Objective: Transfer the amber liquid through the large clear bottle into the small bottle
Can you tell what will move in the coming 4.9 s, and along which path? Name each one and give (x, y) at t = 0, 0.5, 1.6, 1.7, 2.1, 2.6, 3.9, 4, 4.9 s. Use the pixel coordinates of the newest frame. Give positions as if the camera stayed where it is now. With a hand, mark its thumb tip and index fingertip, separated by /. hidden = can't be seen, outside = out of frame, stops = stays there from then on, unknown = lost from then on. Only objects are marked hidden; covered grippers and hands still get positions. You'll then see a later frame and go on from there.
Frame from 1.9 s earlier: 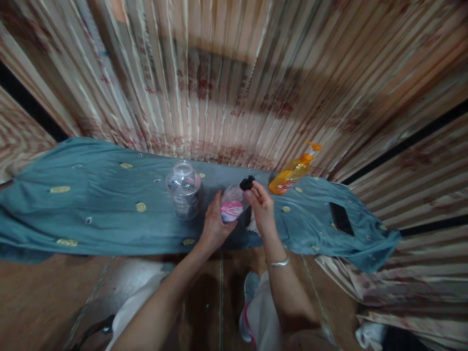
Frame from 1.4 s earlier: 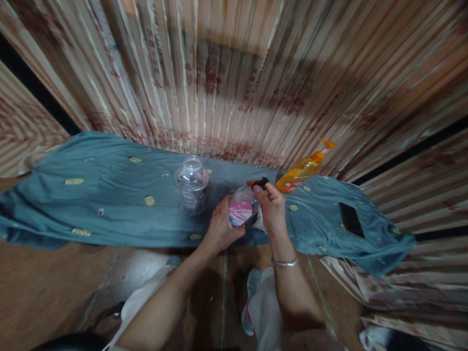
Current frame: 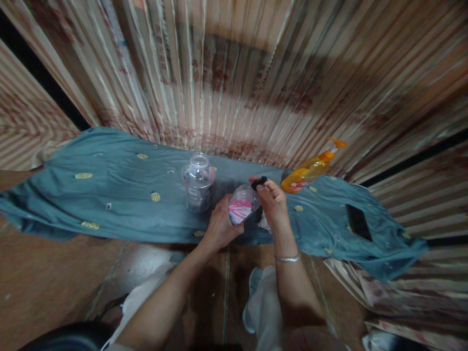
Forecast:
small clear bottle with pink label: (243, 204) (242, 203) (241, 204) (241, 204) (242, 204) (243, 207) (222, 199) (222, 200) (233, 208)
black pump cap: (259, 182) (259, 183) (259, 183) (259, 184) (260, 183) (262, 184) (239, 213) (239, 213) hidden
left hand: (239, 222)/(233, 196) (237, 222)/(233, 196) (235, 222)/(231, 195) (235, 223)/(231, 195) (235, 223)/(232, 196) (237, 227)/(234, 198) (225, 224)/(214, 193) (224, 224)/(213, 193) (231, 231)/(223, 199)
right hand: (257, 186)/(256, 181) (258, 186)/(257, 182) (254, 188)/(257, 183) (253, 188)/(257, 185) (258, 186)/(254, 180) (262, 188)/(254, 181) (235, 219)/(234, 210) (236, 219)/(234, 210) (233, 210)/(233, 208)

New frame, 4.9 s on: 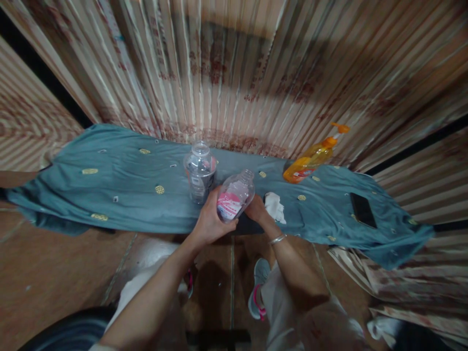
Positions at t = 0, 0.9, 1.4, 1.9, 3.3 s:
white tissue: (275, 207) (273, 208) (291, 192) (263, 199) (269, 199)
right hand: (235, 201)/(235, 198) (273, 199)/(278, 198) (304, 183)/(300, 181) (272, 196)/(274, 189) (263, 195)/(261, 194)

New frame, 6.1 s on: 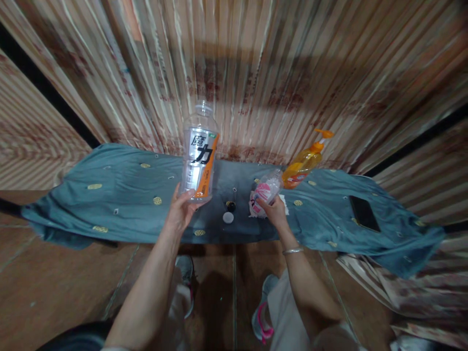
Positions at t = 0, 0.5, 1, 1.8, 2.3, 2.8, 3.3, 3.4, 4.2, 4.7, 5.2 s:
small clear bottle with pink label: (265, 194) (272, 190) (269, 189) (267, 186) stops
large clear bottle with silver and orange label: (200, 156) (218, 168) (217, 171) (220, 177) (220, 178) (218, 177) (215, 174) stops
left hand: (198, 191)/(191, 181) (197, 188)/(194, 178) (193, 185)/(195, 181) (195, 183)/(197, 180) (195, 180)/(196, 178) (194, 178)/(194, 176) (192, 174)/(190, 170) (192, 173)/(191, 169) (194, 166)/(192, 166) stops
right hand: (257, 198)/(263, 197) (260, 197)/(266, 196) (259, 199)/(267, 195) (259, 200)/(269, 190) (261, 200)/(270, 190) (261, 200)/(270, 190) (260, 199)/(271, 190) (260, 200)/(270, 190) (258, 201)/(269, 184) stops

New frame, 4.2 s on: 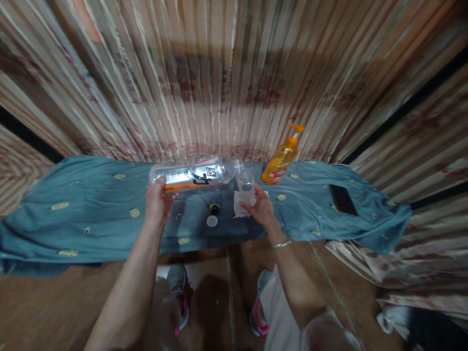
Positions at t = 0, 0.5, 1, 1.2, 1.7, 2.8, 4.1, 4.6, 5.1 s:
left hand: (164, 175)/(165, 175) (164, 177)/(166, 174) (161, 176)/(165, 173) (158, 176)/(164, 172) (157, 177)/(161, 174) (156, 176)/(157, 167) stops

